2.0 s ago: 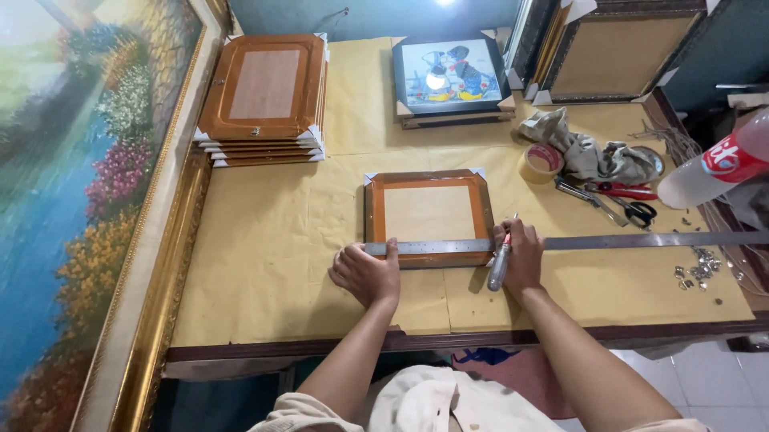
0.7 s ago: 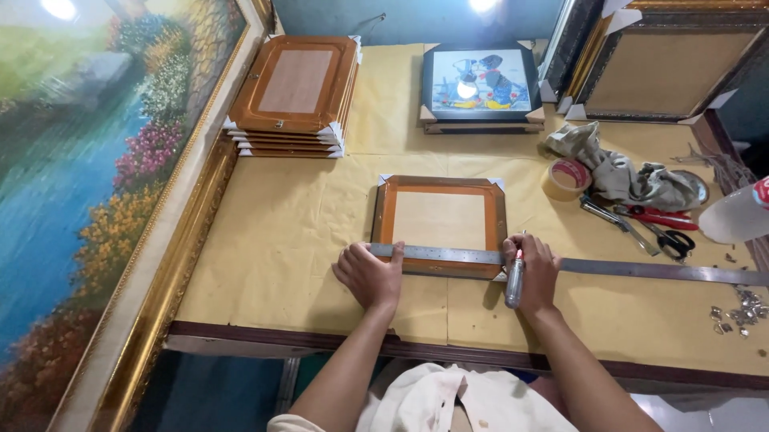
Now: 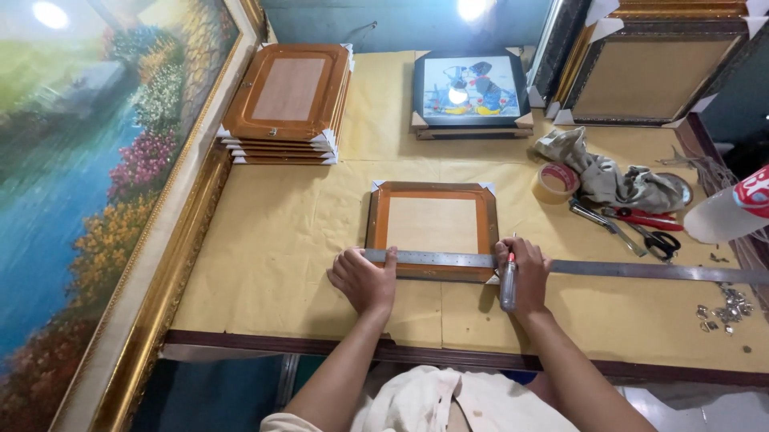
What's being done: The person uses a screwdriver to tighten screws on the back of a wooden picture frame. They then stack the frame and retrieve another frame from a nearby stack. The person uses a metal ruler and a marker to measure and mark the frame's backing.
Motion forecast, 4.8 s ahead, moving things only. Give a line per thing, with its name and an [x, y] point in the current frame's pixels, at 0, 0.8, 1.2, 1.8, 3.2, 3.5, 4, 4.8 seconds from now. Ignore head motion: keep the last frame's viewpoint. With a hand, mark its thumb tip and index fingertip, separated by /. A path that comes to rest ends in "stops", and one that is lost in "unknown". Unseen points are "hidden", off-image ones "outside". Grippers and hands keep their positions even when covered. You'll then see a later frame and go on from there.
screwdriver with clear and red handle: [511, 270] [506, 268] [514, 268] [517, 270] [535, 273] [537, 273] [555, 275] [503, 244]
right hand: [498, 244]/[502, 247] [496, 246]/[501, 250] [495, 244]/[498, 246] [497, 242]/[498, 246] [521, 238]/[511, 242] [523, 238]/[512, 242] [534, 241]/[518, 232] [461, 244]/[452, 253]

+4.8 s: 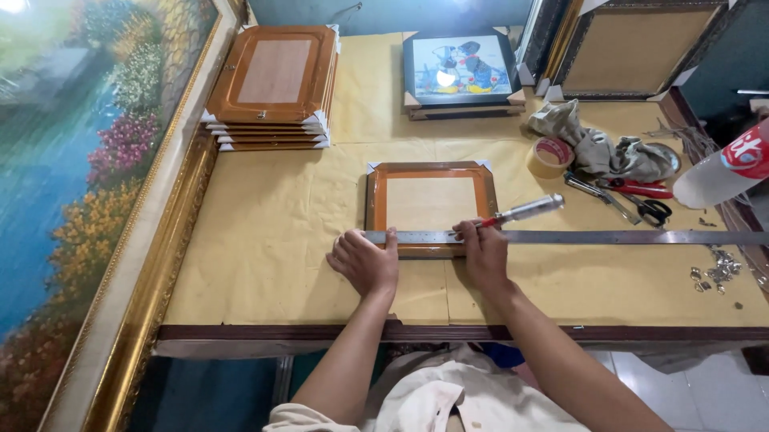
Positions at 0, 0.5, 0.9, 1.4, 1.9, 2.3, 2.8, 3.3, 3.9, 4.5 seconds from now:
long steel ruler: [582, 238] [592, 242] [591, 244] [592, 243] [605, 246] [603, 246] [601, 244] stops
screwdriver with clear and red handle: [505, 217] [486, 240] [491, 227] [486, 238] [485, 240] [487, 239] [486, 240] [486, 239] [484, 242] [477, 279]
right hand: [462, 220]/[454, 229] [449, 233]/[442, 235] [452, 231]/[442, 242] [448, 231]/[442, 234] [447, 237]/[443, 242] [446, 237]/[441, 245] [447, 239]/[442, 244] [446, 237]/[442, 242] [445, 241]/[444, 247] [446, 252]/[435, 245]

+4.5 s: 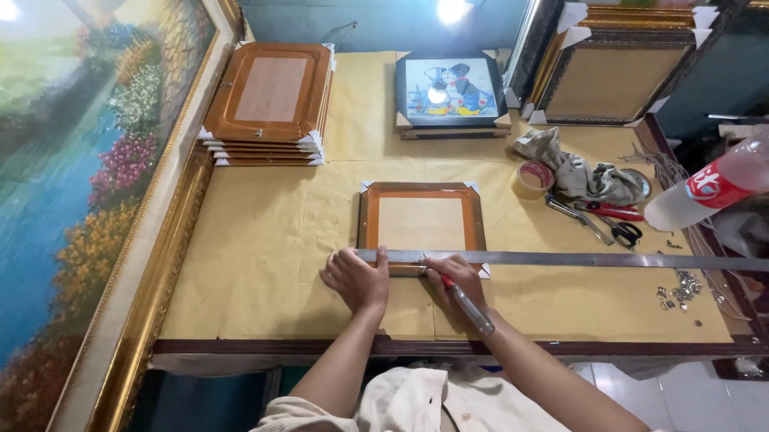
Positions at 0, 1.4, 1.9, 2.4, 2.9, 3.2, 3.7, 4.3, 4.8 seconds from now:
screwdriver with clear and red handle: [458, 295] [490, 262] [476, 251] [464, 277] [471, 274] [474, 273] [466, 278] [471, 274] [467, 263]
right hand: [430, 269]/[419, 262] [453, 249]/[440, 248] [438, 250]/[431, 259] [428, 263]/[420, 270] [434, 257]/[427, 265] [436, 254]/[429, 261] [432, 256]/[429, 266] [437, 256]/[429, 271] [432, 249]/[430, 270]

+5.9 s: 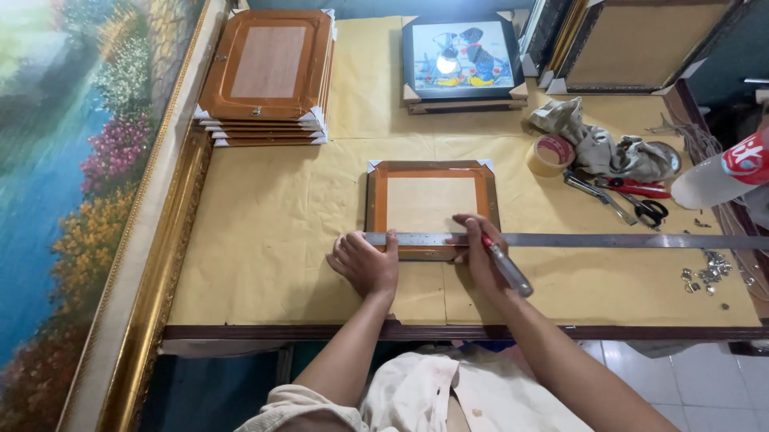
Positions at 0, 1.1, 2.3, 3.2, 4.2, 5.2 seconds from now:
long steel ruler: [584, 241] [554, 276] [505, 284] stops
screwdriver with clear and red handle: [497, 254] [471, 266] [435, 270] [683, 274] [762, 248] [706, 221]
left hand: [390, 237]/[364, 236] [413, 258]/[389, 275] [411, 292]/[411, 291] [642, 283]/[634, 273] [692, 240]/[693, 234] [688, 236]/[692, 234]
right hand: [471, 215]/[457, 215] [471, 251]/[482, 255] [445, 261]/[457, 229] [658, 286]/[662, 269] [736, 249]/[734, 250] [698, 234]/[705, 227]

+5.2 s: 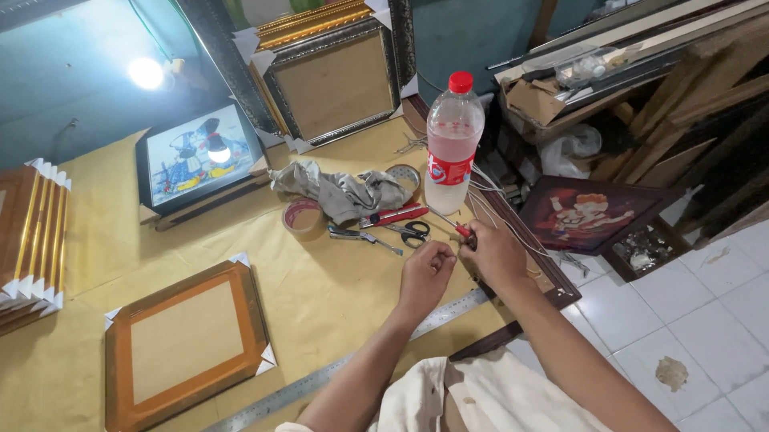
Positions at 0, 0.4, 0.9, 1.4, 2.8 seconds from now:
screwdriver with clear and red handle: [464, 233] [463, 234] [461, 231] [467, 228] [246, 340]
left hand: [451, 257]/[452, 254] [453, 257]/[452, 254] [453, 259]/[452, 256] [449, 261]/[446, 259] [210, 365]/[216, 354]
right hand: [462, 249]/[468, 239] [461, 248]/[467, 235] [467, 244]/[466, 238] [471, 244]/[476, 237] [205, 360]/[232, 342]

